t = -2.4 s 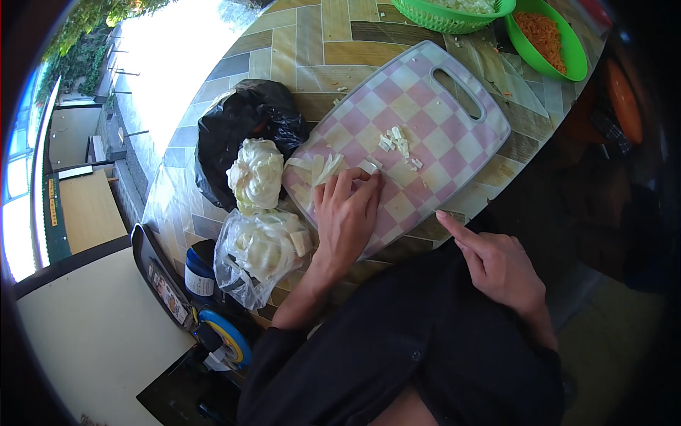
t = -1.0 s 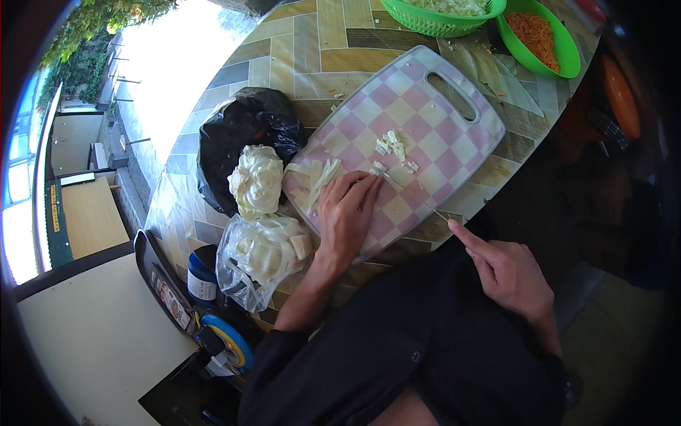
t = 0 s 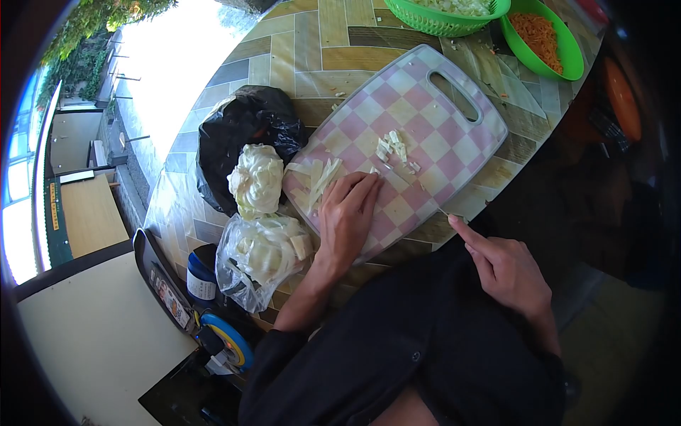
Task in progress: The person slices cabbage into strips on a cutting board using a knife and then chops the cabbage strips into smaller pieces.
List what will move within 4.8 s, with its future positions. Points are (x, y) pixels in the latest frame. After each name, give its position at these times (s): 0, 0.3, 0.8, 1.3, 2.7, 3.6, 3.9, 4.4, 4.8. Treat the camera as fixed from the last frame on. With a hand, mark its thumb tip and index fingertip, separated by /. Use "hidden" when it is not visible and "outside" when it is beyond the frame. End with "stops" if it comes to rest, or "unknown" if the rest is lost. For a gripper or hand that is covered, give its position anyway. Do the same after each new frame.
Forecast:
kitchen knife: (428, 196) (420, 205) (421, 207) (421, 207) (412, 202) (418, 202) (422, 200) (408, 195) (424, 192)
right hand: (471, 252)/(452, 216) (469, 255)/(448, 220) (467, 257)/(447, 224) (467, 258)/(448, 223) (458, 252)/(438, 217) (464, 251)/(443, 217) (466, 252)/(448, 215) (452, 242)/(431, 206) (467, 246)/(448, 211)

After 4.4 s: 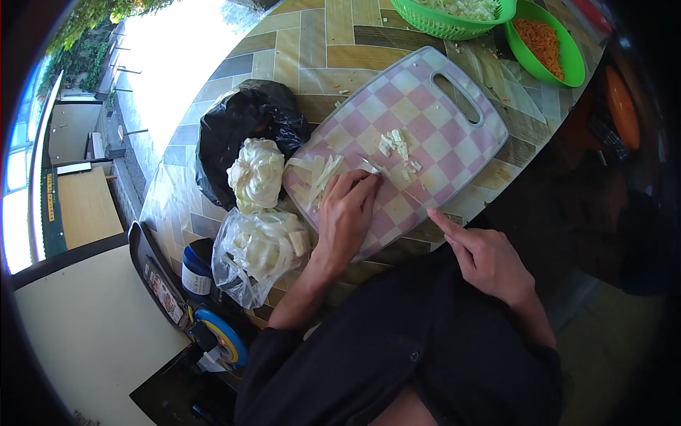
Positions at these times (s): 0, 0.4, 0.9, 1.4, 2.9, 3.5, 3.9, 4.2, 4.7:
kitchen knife: (409, 194) (424, 191) (407, 195) (418, 198) (465, 173) (456, 171) (454, 155) (447, 197) (433, 174)
short bunch of cabbage strips: (373, 171) (375, 171) (372, 172) (374, 172) hidden (383, 158) hidden hidden hidden
left hand: (375, 187)/(376, 176) (377, 185)/(374, 177) (374, 186)/(374, 177) (375, 184)/(371, 177) (427, 187)/(430, 153) (385, 173)/(378, 154) (369, 173)/(362, 157) (331, 188)/(317, 174) (326, 185)/(315, 167)
right hand: (451, 241)/(432, 205) (466, 246)/(448, 210) (452, 247)/(431, 209) (461, 253)/(444, 216) (505, 212)/(485, 190) (499, 204)/(480, 171) (501, 195)/(487, 170) (495, 212)/(478, 196) (480, 204)/(465, 186)

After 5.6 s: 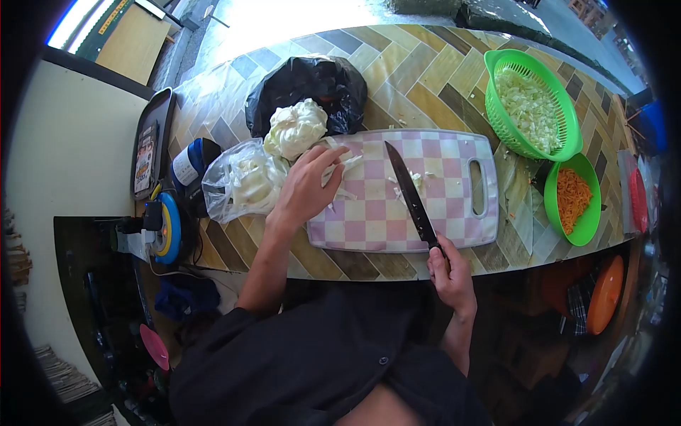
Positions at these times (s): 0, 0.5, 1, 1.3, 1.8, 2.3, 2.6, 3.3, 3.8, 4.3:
kitchen knife: (415, 204) (421, 216) (409, 238) (423, 228) (403, 179) (406, 164) (409, 164) (408, 165) (397, 167) (401, 163)
thin cabbage strips: (343, 166) (364, 203) (368, 201) (365, 194) (371, 187) (377, 193) (379, 198) (353, 210) (348, 220) (357, 220)
left hand: (340, 169)/(346, 151) (364, 209)/(370, 191) (366, 212)/(370, 197) (365, 200)/(369, 178) (360, 195)/(352, 184) (364, 204)/(359, 195) (369, 205)/(377, 190) (353, 213)/(353, 204) (350, 224)/(347, 213) (349, 225)/(349, 215)
right hand: (431, 251)/(428, 235) (431, 264)/(433, 242) (425, 285)/(424, 254) (432, 283)/(438, 251) (373, 237)/(387, 231) (365, 220)/(381, 216) (368, 223)/(386, 223) (373, 222)/(389, 220) (370, 227)/(386, 232) (378, 224)/(388, 226)

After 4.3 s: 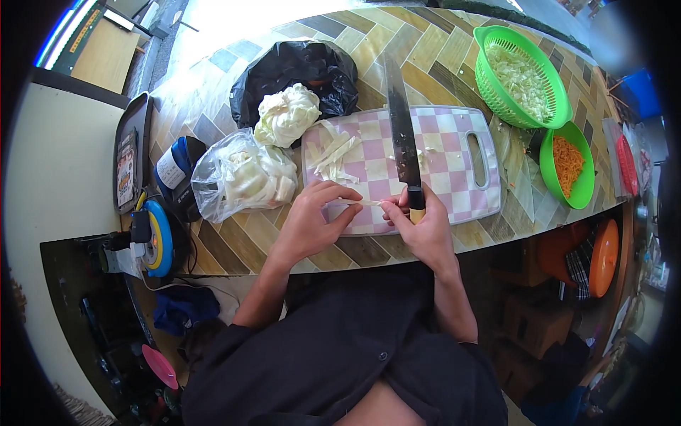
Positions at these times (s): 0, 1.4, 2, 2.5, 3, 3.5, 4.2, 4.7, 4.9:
kitchen knife: (403, 138) (410, 222) (408, 225) (405, 223) (407, 229) (413, 217) (417, 212) (412, 219) (409, 222)
thin cabbage strips: (364, 202) (365, 185) (366, 186) (366, 187) (367, 186) (358, 189) (368, 185) (375, 179) (376, 181)
left hand: (357, 207)/(356, 198) (361, 203)/(374, 184) (362, 209)/(369, 188) (363, 208)/(371, 189) (358, 204)/(369, 187) (362, 199)/(373, 186) (367, 193)/(366, 186) (372, 188)/(376, 179) (366, 198)/(372, 187)
right hand: (386, 203)/(397, 205) (433, 277)/(428, 243) (436, 284)/(429, 248) (432, 281)/(425, 245) (435, 286)/(427, 250) (437, 279)/(433, 239) (435, 268)/(432, 231) (434, 279)/(431, 242) (432, 280)/(428, 244)

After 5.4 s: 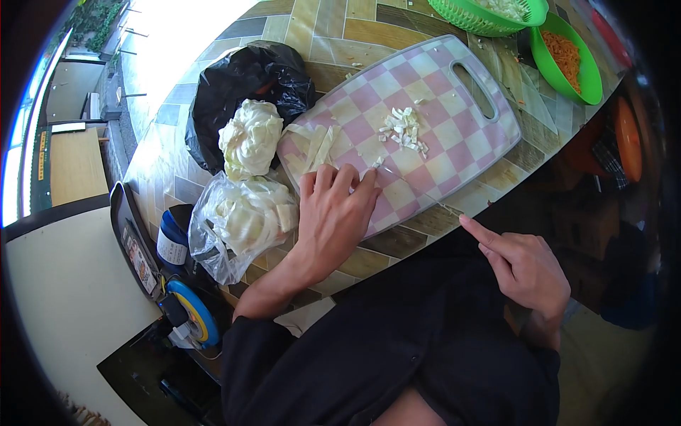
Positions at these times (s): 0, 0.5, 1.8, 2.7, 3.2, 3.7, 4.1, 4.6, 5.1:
kitchen knife: (432, 198) (429, 196) (428, 199) (435, 189) (419, 203) (433, 190) (417, 210) (418, 211) (427, 200)
thin cabbage strips: (373, 167) (369, 169) (368, 173) (362, 175) (363, 176) (366, 174) (362, 180) (363, 180) (368, 174)
left hand: (374, 195)/(372, 175) (376, 202)/(374, 173) (374, 213)/(364, 181) (359, 198)/(356, 187) (359, 191)/(357, 187) (362, 184)/(359, 179) (357, 192)/(351, 186) (358, 190)/(353, 186) (367, 183)/(360, 181)
right hand: (484, 248)/(463, 214) (482, 250)/(462, 214) (480, 250)/(460, 216) (481, 245)/(461, 209) (471, 254)/(449, 220) (481, 247)/(461, 210) (469, 259)/(447, 227) (469, 263)/(449, 229) (475, 256)/(457, 218)

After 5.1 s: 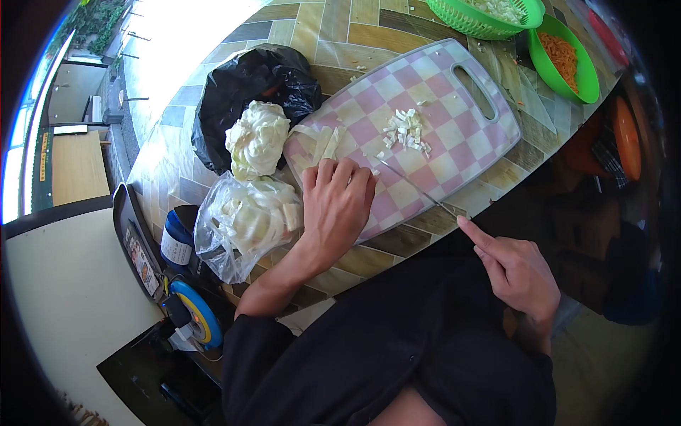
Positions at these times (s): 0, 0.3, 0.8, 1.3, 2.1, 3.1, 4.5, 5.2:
kitchen knife: (431, 198) (426, 208) (422, 213) (439, 189) (435, 184) (434, 193) (428, 197) (430, 185)
pale cabbage strips: hidden hidden hidden hidden (331, 148) (378, 158) (376, 162) (375, 163)
left hand: (372, 183)/(366, 180) (365, 189)/(362, 182) (365, 185)/(361, 179) (360, 158)/(358, 147) (338, 158)/(331, 132) (376, 184)/(381, 167) (380, 200)/(374, 191) (382, 203)/(375, 196)

